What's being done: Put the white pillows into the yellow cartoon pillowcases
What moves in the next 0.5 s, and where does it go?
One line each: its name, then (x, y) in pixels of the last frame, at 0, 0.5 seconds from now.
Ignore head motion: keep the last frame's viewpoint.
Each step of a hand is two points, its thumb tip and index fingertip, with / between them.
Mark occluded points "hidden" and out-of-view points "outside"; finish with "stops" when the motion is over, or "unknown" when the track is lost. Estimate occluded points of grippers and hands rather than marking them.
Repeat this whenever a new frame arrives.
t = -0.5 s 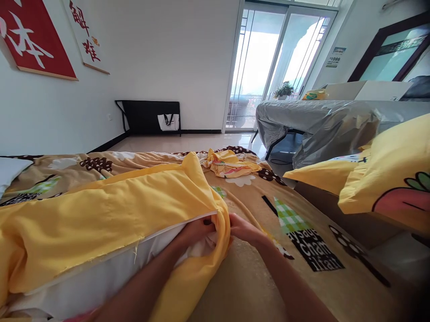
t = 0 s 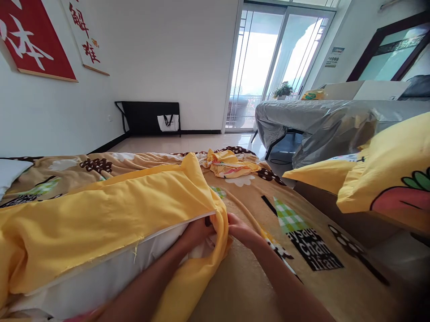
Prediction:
left hand: (224, 226)/(223, 217) (221, 225)/(228, 230)
right hand: (215, 229)/(210, 224) (234, 223)/(230, 220)

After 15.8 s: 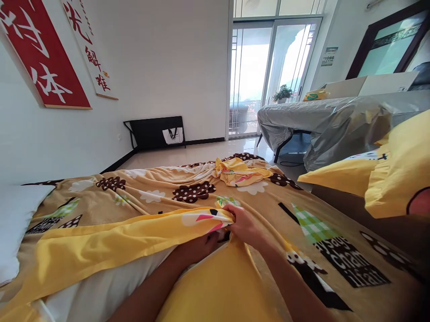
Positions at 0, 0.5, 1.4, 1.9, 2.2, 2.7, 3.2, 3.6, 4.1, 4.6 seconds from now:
left hand: (219, 232)/(222, 221) (224, 239)/(230, 242) (221, 242)/(225, 246) (222, 240)/(227, 241) (219, 236)/(225, 233) (217, 227)/(217, 218) stops
right hand: (224, 227)/(221, 218) (233, 223)/(226, 222) (225, 220)/(219, 213) (223, 217)/(218, 213) (225, 219)/(219, 209) (225, 218)/(221, 206) (226, 219)/(219, 206) (225, 220)/(218, 208) (224, 218)/(220, 209) (223, 222)/(223, 226)

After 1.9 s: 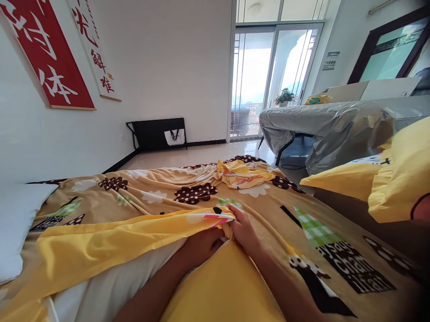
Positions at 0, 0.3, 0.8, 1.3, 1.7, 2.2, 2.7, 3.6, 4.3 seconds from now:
left hand: (225, 242)/(229, 243) (222, 237)/(228, 235) (220, 228)/(219, 219) stops
right hand: (226, 219)/(221, 214) (228, 220)/(222, 210) (228, 219)/(224, 208) (229, 221)/(222, 208) (228, 221)/(221, 210) (227, 219)/(223, 211) (226, 223)/(226, 227) (224, 222)/(224, 228) (223, 221)/(220, 228)

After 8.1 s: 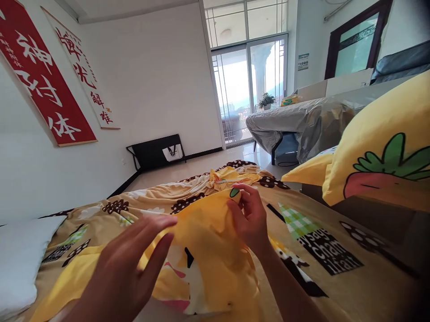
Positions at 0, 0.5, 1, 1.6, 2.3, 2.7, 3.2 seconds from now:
yellow cartoon pillowcase: (185, 264) (180, 261) (146, 255) (164, 264) (168, 264) (166, 262) (163, 269)
left hand: (177, 234)/(179, 216) (215, 181)/(209, 193) (188, 159)/(182, 168) (223, 179)/(212, 192) (201, 198)/(200, 198) (195, 189)/(194, 197) (217, 196)/(215, 201)
right hand: (229, 200)/(233, 188) (216, 209)/(218, 196) (199, 252)/(203, 254) (214, 207)/(217, 217) (212, 219)/(208, 209) (218, 204)/(210, 203) (215, 221)/(210, 210)

